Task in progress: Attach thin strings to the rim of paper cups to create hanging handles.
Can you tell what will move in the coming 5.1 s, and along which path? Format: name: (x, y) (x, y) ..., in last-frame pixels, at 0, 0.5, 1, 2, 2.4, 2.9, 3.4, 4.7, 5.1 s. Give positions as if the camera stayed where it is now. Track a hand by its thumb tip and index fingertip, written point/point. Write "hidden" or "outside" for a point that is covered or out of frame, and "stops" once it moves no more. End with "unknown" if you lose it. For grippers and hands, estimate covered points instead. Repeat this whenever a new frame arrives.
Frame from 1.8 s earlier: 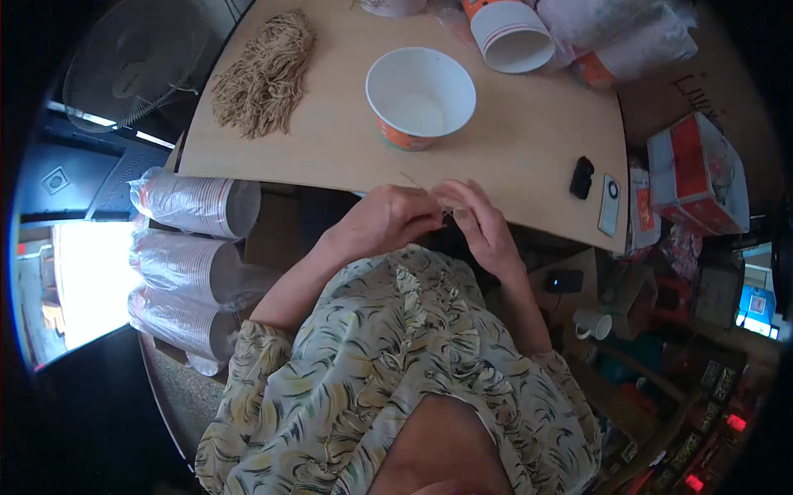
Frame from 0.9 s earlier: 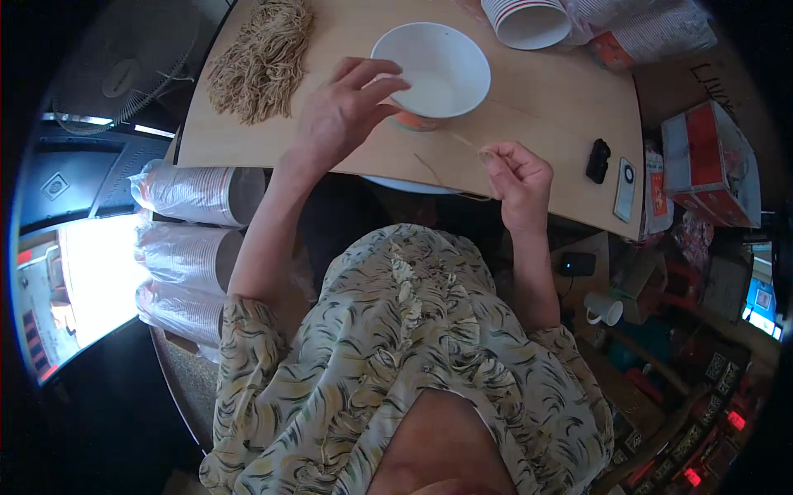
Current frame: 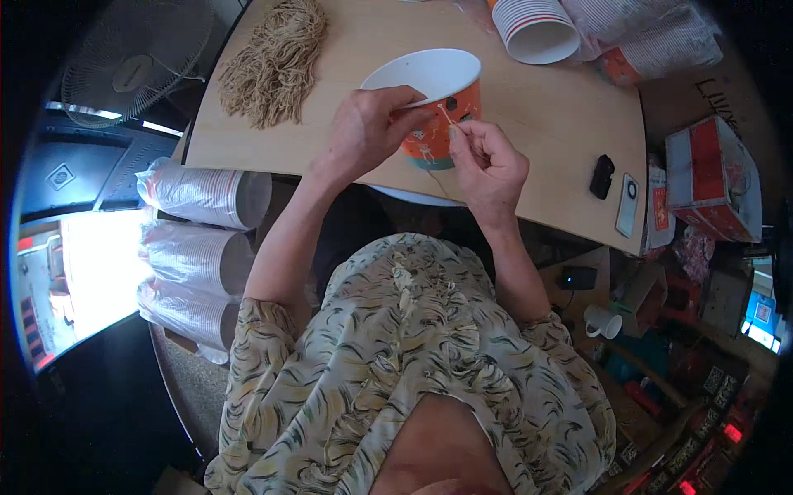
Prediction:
orange paper cup with white interior: (431, 104) (433, 105) (435, 107) (401, 80) (401, 80) (401, 80) (407, 76) (409, 86) (409, 89)
thin tan string: (456, 139) (454, 140) (456, 142) (470, 195) (450, 190) (450, 192) (458, 141) (438, 174) (445, 192)
left hand: (428, 115)/(420, 107) (435, 120)/(426, 112) (439, 130)/(428, 123) (456, 146)/(442, 162) (440, 170)/(432, 185) (424, 182)/(426, 178) (413, 115)/(411, 105) (422, 131)/(431, 116) (432, 138)/(441, 126)
right hand: (452, 131)/(456, 132) (455, 141)/(457, 143) (458, 142)/(459, 142) (465, 164)/(460, 163) (458, 184)/(453, 180) (453, 186)/(448, 182) (455, 139)/(458, 136) (441, 130)/(448, 127) (450, 140)/(463, 116)

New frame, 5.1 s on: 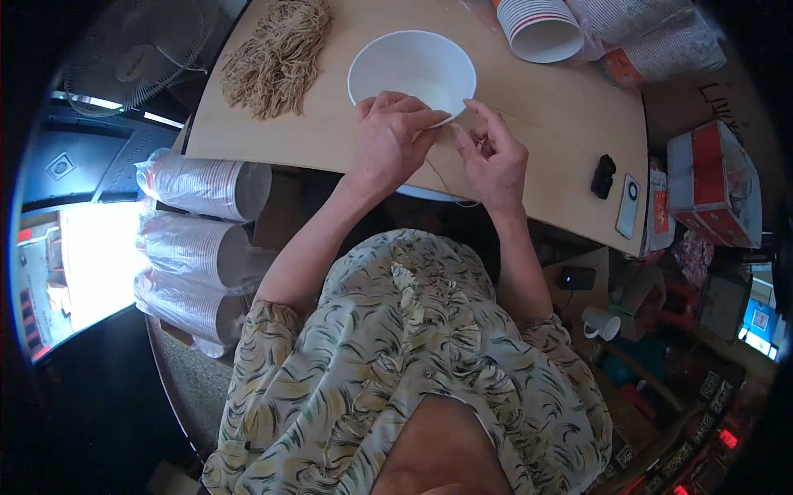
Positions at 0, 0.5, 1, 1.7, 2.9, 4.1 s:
orange paper cup with white interior: (413, 82) (421, 84) (389, 63) (364, 68) stops
thin tan string: (446, 186) (442, 185) (451, 82) (449, 104) (468, 103) (453, 101)
left hand: (434, 130)/(444, 119) (438, 134)/(442, 123) (409, 100)/(400, 92) (498, 409)/(537, 403) (466, 95)/(455, 113) (435, 106)/(440, 97)
right hand: (452, 133)/(466, 109) (455, 122)/(462, 121) (477, 65)/(479, 77) (482, 95)/(477, 100) (490, 99)/(476, 98) (462, 92)/(457, 95)

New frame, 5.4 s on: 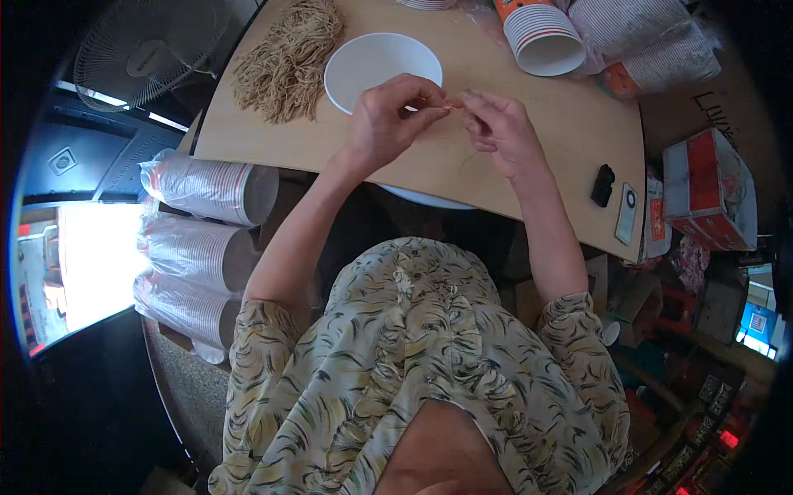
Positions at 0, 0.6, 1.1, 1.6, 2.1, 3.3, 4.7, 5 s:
thin tan string: (451, 105) (446, 105) (443, 105) (448, 115) (448, 112) (439, 119) (466, 150) (484, 149)
left hand: (442, 112)/(440, 104) (439, 104)/(440, 102) (436, 104)/(436, 102) (443, 120)/(442, 111) (444, 117)/(443, 114) (431, 118)/(431, 114) (442, 140)/(449, 128) (425, 130)/(428, 118)
right hand: (462, 98)/(456, 106) (450, 117)/(452, 107) (449, 113)/(451, 112) (454, 111)/(450, 117) (468, 105)/(451, 120) (456, 118)/(448, 116) (479, 154)/(483, 160) (534, 178)/(532, 184)

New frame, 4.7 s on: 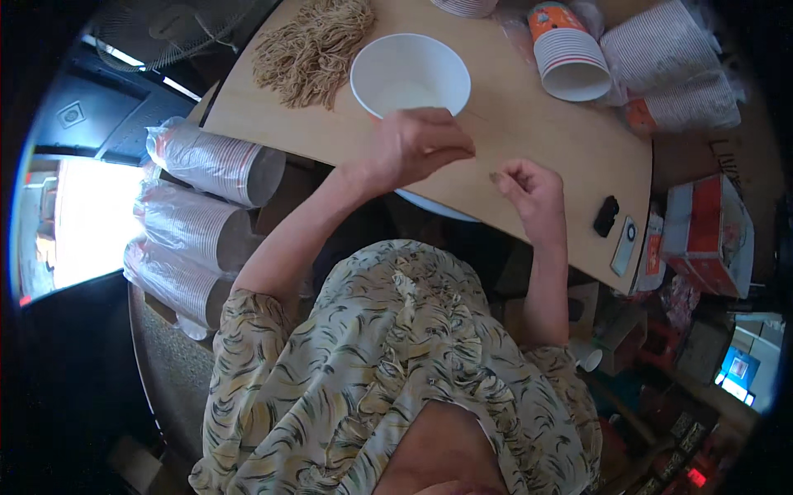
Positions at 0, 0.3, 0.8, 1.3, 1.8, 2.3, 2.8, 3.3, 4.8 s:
orange paper cup with white interior: (410, 82) (411, 81) (410, 82) (415, 82) (424, 91) (424, 91) (424, 91) (422, 92) (409, 115)
thin tan string: (482, 165) (501, 167) (516, 153) (529, 121) (525, 144) (451, 202) (515, 116) (497, 134) (427, 95)
left hand: (460, 152)/(470, 141) (444, 138)/(450, 127) (433, 138)/(435, 114) (454, 128)/(450, 112) (462, 211)/(460, 214) (445, 227)/(445, 219) (359, 111)/(378, 94) (348, 95)/(373, 81) (390, 116)/(391, 110)
right hand: (494, 170)/(496, 176) (545, 204)/(542, 209) (603, 212)/(590, 215) (565, 162)/(556, 163) (537, 161)/(522, 158) (453, 212)/(449, 199) (550, 127)/(549, 123) (512, 116)/(506, 112) (439, 134)/(449, 129)

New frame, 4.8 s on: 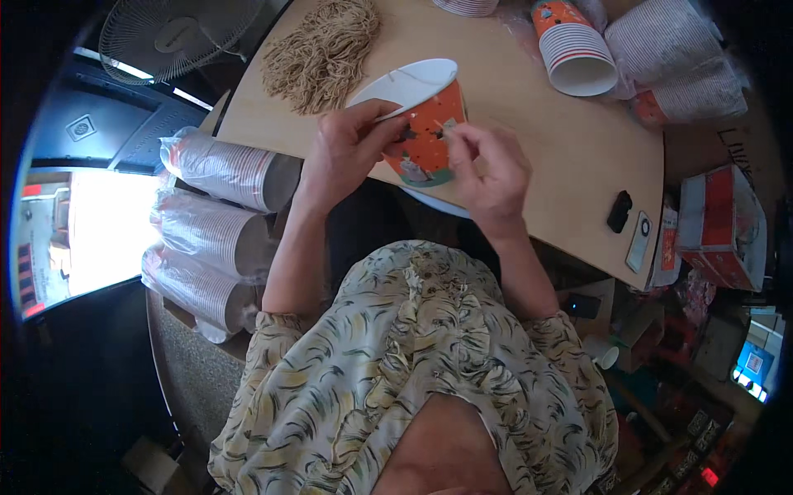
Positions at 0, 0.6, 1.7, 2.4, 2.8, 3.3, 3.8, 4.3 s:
orange paper cup with white interior: (418, 120) (405, 117) (413, 116) (405, 113) (402, 114) (396, 112) (382, 103) (380, 109)
thin tan string: (434, 99) (438, 79) (450, 84) (450, 91) (446, 93) (439, 97) (434, 96) (428, 109)
left hand: (399, 121)/(400, 115) (411, 129)/(408, 123) (424, 143)/(420, 135) (433, 166)/(435, 154) (432, 166)/(435, 153) (428, 165)/(431, 151) (423, 132)/(426, 126) (409, 123)/(413, 121)
right hand: (448, 138)/(457, 132) (433, 138)/(440, 140) (444, 149)/(443, 151) (453, 149)/(444, 156) (454, 146)/(441, 155) (452, 133)/(442, 151) (441, 125)/(432, 141) (447, 140)/(446, 133)

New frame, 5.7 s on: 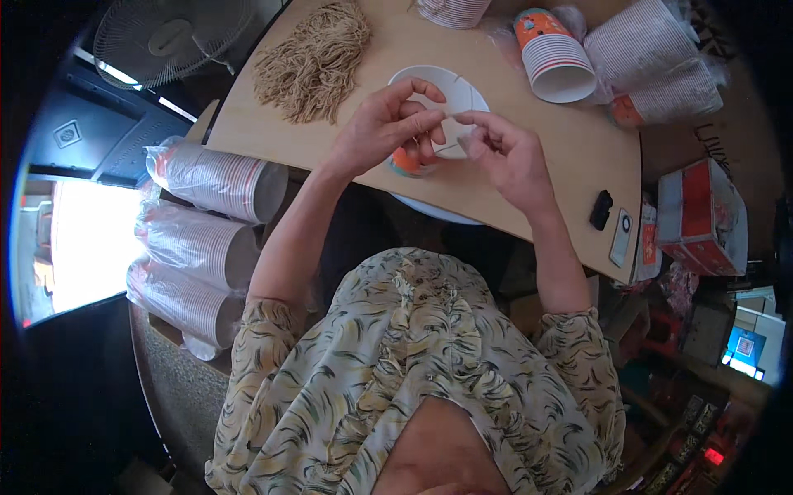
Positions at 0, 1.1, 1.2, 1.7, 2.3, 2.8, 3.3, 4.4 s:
thin tan string: (454, 114) (457, 141) (453, 137) (467, 136) (466, 141) (466, 142) (457, 139) (444, 130)
left hand: (439, 111)/(438, 107) (441, 124)/(444, 133) (446, 125)/(450, 135) (460, 139)/(460, 151) (460, 147)/(460, 159) (457, 151)/(463, 157) (446, 152)/(450, 145) (432, 141)/(432, 132)
right hand: (460, 150)/(457, 127) (468, 148)/(468, 140) (461, 157)/(460, 142) (491, 116)/(481, 102) (478, 150)/(469, 147) (487, 150)/(483, 151) (465, 129)/(462, 131) (448, 122)/(445, 131)

